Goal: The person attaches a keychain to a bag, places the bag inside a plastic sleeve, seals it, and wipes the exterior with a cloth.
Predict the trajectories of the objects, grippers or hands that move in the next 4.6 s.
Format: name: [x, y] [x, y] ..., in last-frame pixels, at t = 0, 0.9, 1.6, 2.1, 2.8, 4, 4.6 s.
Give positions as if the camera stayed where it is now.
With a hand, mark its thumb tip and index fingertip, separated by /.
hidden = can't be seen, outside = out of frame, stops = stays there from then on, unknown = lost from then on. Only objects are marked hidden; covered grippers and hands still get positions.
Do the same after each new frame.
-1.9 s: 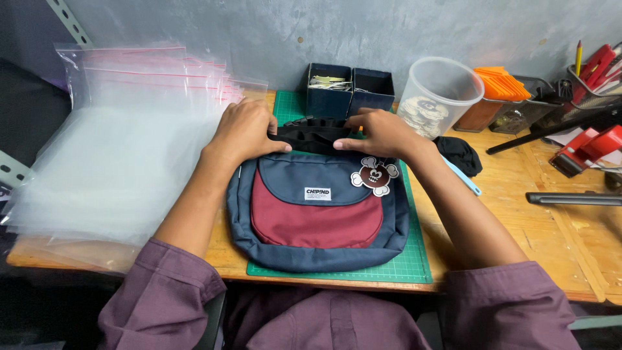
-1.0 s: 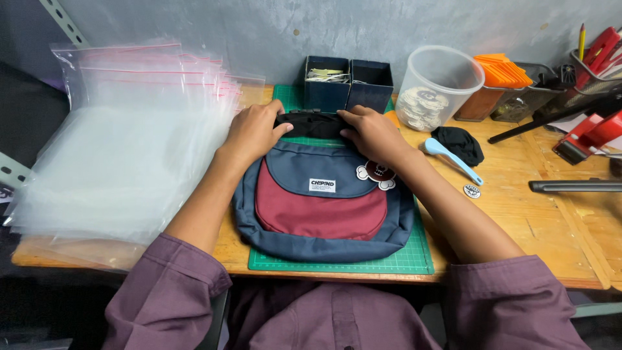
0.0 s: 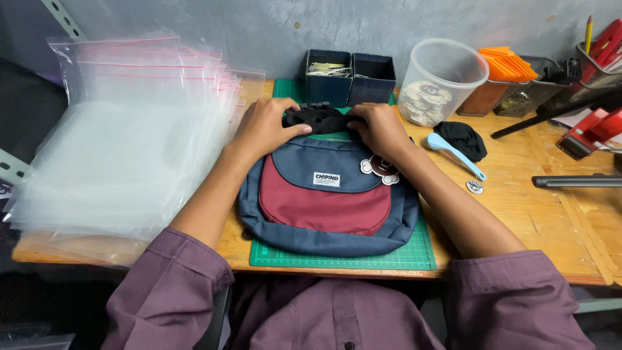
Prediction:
navy and maroon shoulder bag: [327, 191] [327, 190] [333, 178] [336, 191] [336, 181] [338, 178] [337, 175]
skull and crossbones keychain tag: [381, 166] [381, 166] [381, 166] [381, 166] [381, 166] [381, 166] [406, 141]
left hand: [306, 132]/[298, 113] [305, 151]/[304, 145] [320, 116]/[312, 118] [320, 134]/[308, 133] [311, 120]/[308, 117] [339, 153]/[327, 138] [355, 166]/[362, 140]
right hand: [347, 126]/[345, 120] [349, 131]/[349, 121] [353, 113]/[357, 142] [343, 157]/[363, 168] [358, 156]/[373, 159] [335, 150]/[331, 133] [408, 113]/[388, 95]

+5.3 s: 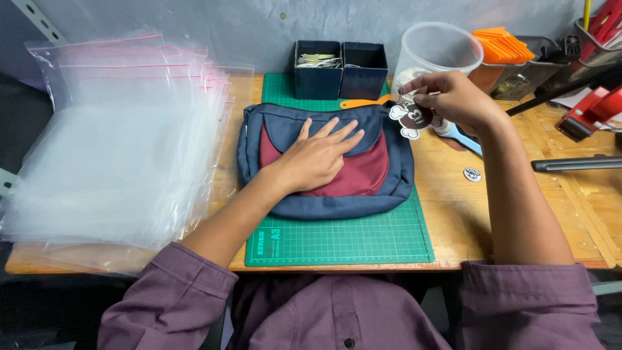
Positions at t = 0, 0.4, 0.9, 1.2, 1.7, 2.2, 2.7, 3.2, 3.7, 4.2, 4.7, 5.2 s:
navy and maroon shoulder bag: [327, 160] [327, 161] [329, 162] [329, 162] [329, 162] [329, 162] [329, 162] [329, 162] [325, 162] [342, 175] [347, 177] [347, 173]
skull and crossbones keychain tag: [413, 114] [377, 136] [364, 126] [401, 154] stops
clear plastic zip sleeve: [133, 156] [133, 156] [133, 156] [134, 167] [142, 165] [194, 103] [185, 119] [171, 114] [165, 131] [179, 137] [193, 122] [213, 106]
left hand: [339, 164]/[366, 138] [348, 167]/[359, 131] [321, 139]/[324, 136] [207, 123]/[199, 127] [163, 137]/[173, 137] [235, 138]/[237, 139] [258, 127]/[247, 126] [214, 117]/[207, 96] [230, 134]/[228, 116] [246, 157]/[242, 130] [257, 159]/[272, 141] [248, 175]/[290, 141]
right hand: [418, 108]/[405, 102] [387, 132]/[383, 124] [369, 127]/[368, 118] [286, 135]/[288, 134] [244, 159]/[243, 154] [291, 72]/[292, 90] [262, 138]/[265, 140] [247, 137]/[252, 146] [291, 135]/[302, 115] [315, 142]/[331, 137] [320, 138]/[338, 141] [314, 131]/[333, 133]

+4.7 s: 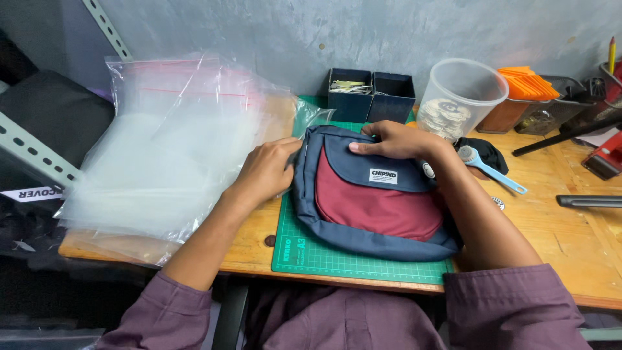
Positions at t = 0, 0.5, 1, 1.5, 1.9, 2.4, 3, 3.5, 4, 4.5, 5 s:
navy and maroon shoulder bag: [375, 192] [375, 189] [365, 180] [367, 183] [369, 188] [369, 168] [349, 171] [347, 158] [343, 171] [334, 169] [310, 149]
clear plastic zip sleeve: [243, 131] [267, 118] [260, 123] [264, 124] [266, 122] [278, 108] [268, 125] [291, 108] [272, 131] [268, 126] [285, 132]
left hand: [291, 171]/[306, 154] [284, 183]/[325, 155] [284, 194]/[325, 154] [291, 187]/[331, 140] [292, 188]/[334, 141] [286, 194]/[329, 146] [295, 190]/[340, 144] [302, 198]/[342, 150] [311, 191]/[339, 144] [309, 182]/[332, 130] [343, 188]/[369, 138]
right hand: [351, 155]/[367, 159] [346, 148]/[362, 152] [340, 138]/[355, 133] [341, 153]/[366, 141] [342, 159]/[361, 155] [354, 127]/[360, 123] [330, 140]/[343, 103] [341, 123]/[359, 112] [354, 158]/[353, 117] [367, 165]/[365, 129] [347, 143]/[339, 107]

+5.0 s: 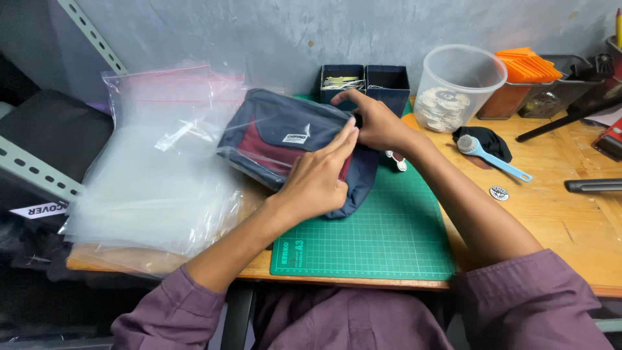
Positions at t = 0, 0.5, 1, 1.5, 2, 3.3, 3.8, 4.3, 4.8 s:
navy and maroon shoulder bag: [299, 152] [313, 153] [311, 153] [306, 157] [297, 153] [293, 137] [281, 126] [293, 139] [289, 141]
skull and crossbones keychain tag: [397, 158] [389, 145] [387, 145] [366, 157] [370, 157] [333, 155] [333, 113] [347, 151] [346, 158]
clear plastic zip sleeve: [267, 139] [262, 140] [263, 141] [275, 146] [284, 146] [293, 137] [288, 134] [295, 141] [292, 143]
small round logo sticker: [499, 193] [499, 193] [499, 193] [499, 193] [499, 193] [499, 193] [499, 193] [439, 158] [397, 132]
left hand: [336, 190]/[359, 136] [327, 176]/[337, 120] [328, 177]/[339, 118] [338, 188]/[359, 133] [346, 194]/[378, 135] [343, 177]/[366, 124] [292, 142]/[325, 103] [349, 184]/[373, 147] [350, 184]/[373, 150]
right hand: [339, 142]/[328, 106] [395, 140]/[390, 126] [399, 148]/[401, 127] [369, 147]/[373, 151] [366, 139]/[362, 141] [378, 131]/[338, 141] [338, 181]/[338, 172] [370, 145]/[367, 149] [390, 139]/[386, 129]

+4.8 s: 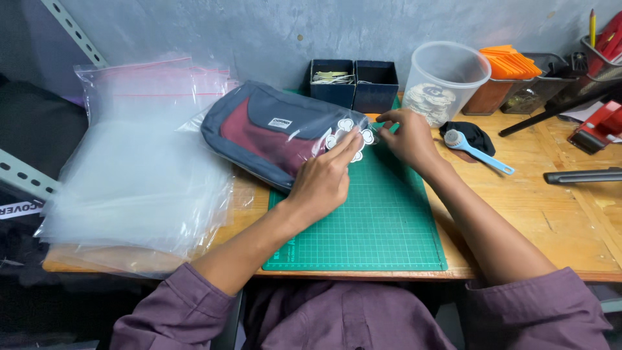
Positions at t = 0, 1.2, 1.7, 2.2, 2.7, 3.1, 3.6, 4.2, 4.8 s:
navy and maroon shoulder bag: [279, 134] [283, 137] [288, 139] [289, 144] [298, 147] [297, 149] [298, 150] [298, 150] [296, 157]
skull and crossbones keychain tag: [349, 140] [358, 146] [361, 144] [363, 137] [361, 145] [367, 142] [359, 146] [341, 132] [338, 132]
clear plastic zip sleeve: [282, 136] [285, 137] [290, 139] [292, 144] [303, 149] [302, 151] [302, 152] [303, 153] [301, 159]
small round logo sticker: [386, 126] hidden [429, 107] stops
left hand: [341, 177]/[364, 143] [351, 187]/[372, 150] [355, 179]/[375, 138] [357, 179]/[377, 132] [380, 185]/[390, 143] [372, 195]/[364, 132] [377, 217]/[375, 156] [378, 228]/[379, 159] [396, 246]/[387, 166]
right hand: [378, 134]/[374, 124] [455, 77]/[462, 67] [368, 142]/[365, 135] [371, 132]/[359, 122] [368, 136]/[368, 129] [382, 136]/[380, 133] [385, 146]/[373, 120] [364, 142]/[365, 126] [360, 130]/[370, 126]

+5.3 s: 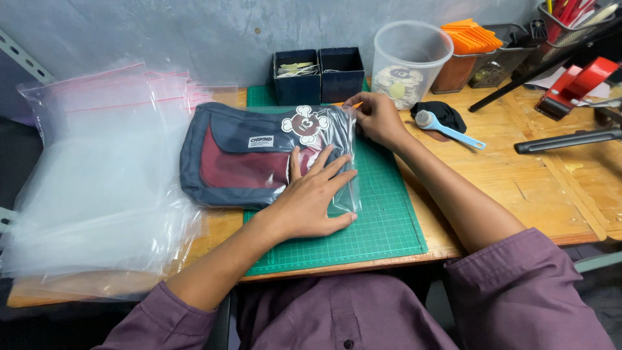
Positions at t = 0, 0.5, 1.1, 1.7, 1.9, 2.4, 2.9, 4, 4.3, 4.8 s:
black rectangular brand sticker: hidden hidden hidden hidden hidden hidden hidden hidden [281, 45] [304, 116]
yellow-backed sticker: hidden hidden hidden hidden hidden [277, 66] [277, 50] [282, 33] [284, 26] [325, 106]
left hand: [353, 225]/[355, 181] [360, 228]/[350, 177] [366, 224]/[352, 173] [365, 226]/[351, 174] [365, 226]/[351, 174] [364, 225]/[350, 174] [364, 226]/[349, 174] [362, 226]/[349, 174] [342, 165]/[343, 150] [301, 130]/[312, 137]
right hand: [349, 113]/[341, 108] [352, 94]/[348, 82] [318, 51]/[309, 48] [296, 62]/[292, 61] [291, 63]/[285, 66] [277, 59]/[285, 73] [285, 62]/[285, 60] [285, 57]/[287, 61] [281, 41]/[282, 43] [328, 115]/[323, 95]

